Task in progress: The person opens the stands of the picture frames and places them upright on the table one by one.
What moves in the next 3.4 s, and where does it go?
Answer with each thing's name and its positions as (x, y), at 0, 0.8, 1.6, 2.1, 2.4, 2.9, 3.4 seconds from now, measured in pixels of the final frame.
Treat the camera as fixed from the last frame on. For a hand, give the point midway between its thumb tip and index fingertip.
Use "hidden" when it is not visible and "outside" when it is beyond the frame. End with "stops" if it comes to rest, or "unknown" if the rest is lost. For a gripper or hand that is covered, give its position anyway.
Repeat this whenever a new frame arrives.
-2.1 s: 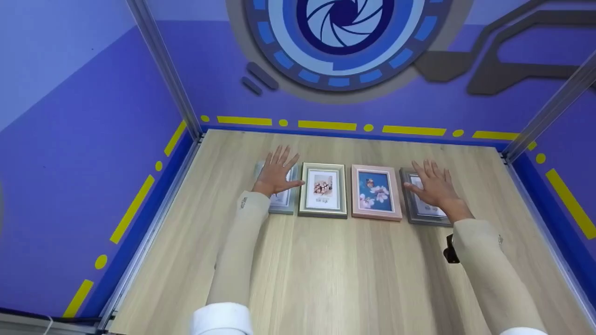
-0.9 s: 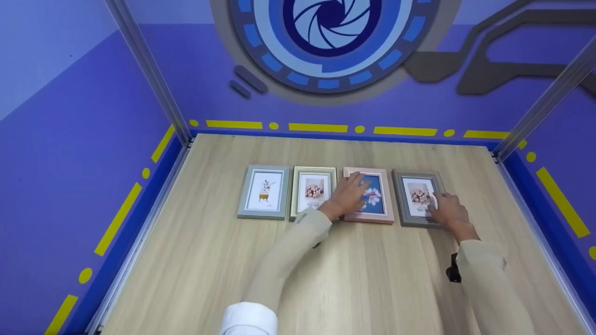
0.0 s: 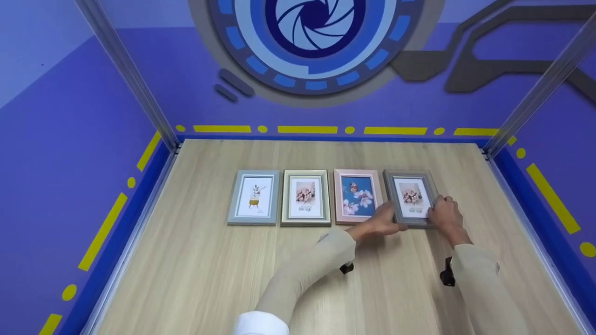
silver-gray picture frame: (413, 198) (413, 198) (420, 206) (420, 197) (406, 188) (368, 184) (339, 185)
left hand: (409, 217) (410, 215) (415, 219) (404, 203) (387, 197) (350, 199) (322, 198)
right hand: (438, 209) (441, 208) (448, 215) (448, 206) (432, 196) (396, 189) (365, 190)

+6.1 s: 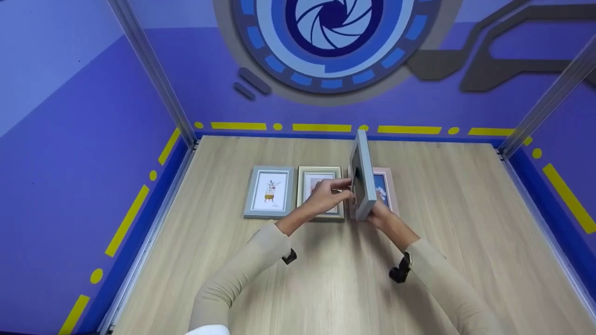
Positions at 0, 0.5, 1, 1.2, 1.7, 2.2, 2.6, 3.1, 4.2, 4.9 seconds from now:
silver-gray picture frame: (363, 175) (367, 176) (365, 176) (365, 176) (366, 178) (372, 179) (381, 178) (405, 177) (438, 179) (441, 184)
left hand: (355, 190) (337, 184) (334, 185) (337, 184) (353, 181) (361, 184) (366, 186) (384, 188) (409, 189) (413, 195)

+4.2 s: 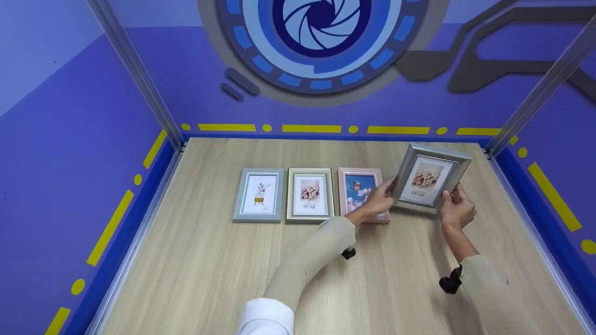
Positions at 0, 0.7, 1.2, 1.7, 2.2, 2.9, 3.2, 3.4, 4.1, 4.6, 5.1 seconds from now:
left hand: (399, 190) (403, 196) (405, 198) (399, 197) (375, 194) (355, 200) (354, 204) (353, 205) (355, 205) (351, 198) (338, 194)
right hand: (453, 189) (457, 196) (456, 197) (460, 197) (430, 200) (377, 190) (371, 188) (370, 189) (372, 192) (374, 185) (374, 183)

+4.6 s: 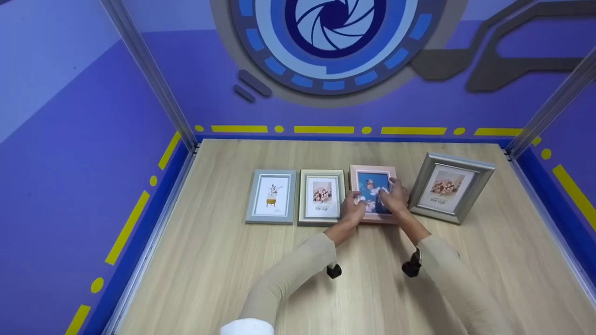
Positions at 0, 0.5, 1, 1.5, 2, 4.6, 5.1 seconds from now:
pink picture frame: (374, 194) (367, 192) (359, 189) (355, 190) (359, 191) (373, 195) (378, 195)
left hand: (364, 200) (351, 197) (337, 193) (333, 191) (348, 191) (361, 208) (351, 202)
right hand: (388, 188) (388, 186) (387, 187) (376, 193) (373, 197) unknown

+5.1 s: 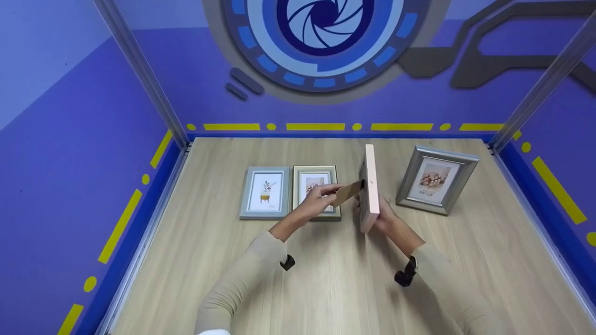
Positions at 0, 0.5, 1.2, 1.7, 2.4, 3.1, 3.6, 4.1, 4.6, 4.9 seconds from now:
pink picture frame: (370, 187) (368, 187) (363, 186) (360, 180) (363, 175) (369, 172) stops
left hand: (344, 194) (347, 194) (352, 191) (343, 189) (341, 188) (347, 183) stops
right hand: (365, 193) (368, 198) (374, 192) (382, 183) (390, 175) (396, 176) (395, 178) (394, 181) (393, 182) (394, 189)

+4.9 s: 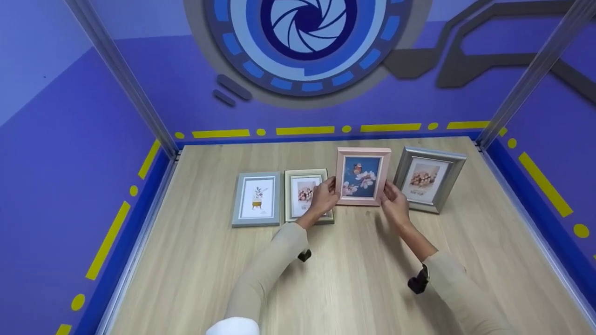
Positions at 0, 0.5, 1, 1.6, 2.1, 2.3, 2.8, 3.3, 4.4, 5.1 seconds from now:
pale gold picture frame: (307, 195) (307, 195) (307, 195) (307, 196) (308, 196) (307, 196) (304, 196) (304, 196) (303, 195) (294, 196)
left hand: (341, 187) (312, 197) (293, 207) (298, 212) (298, 212) (300, 213) (295, 212) (298, 212) (289, 210) (279, 212)
right hand: (385, 190) (378, 214) (344, 217) (318, 195) (315, 190) (316, 187) (315, 190) (314, 195) (318, 192) (321, 194)

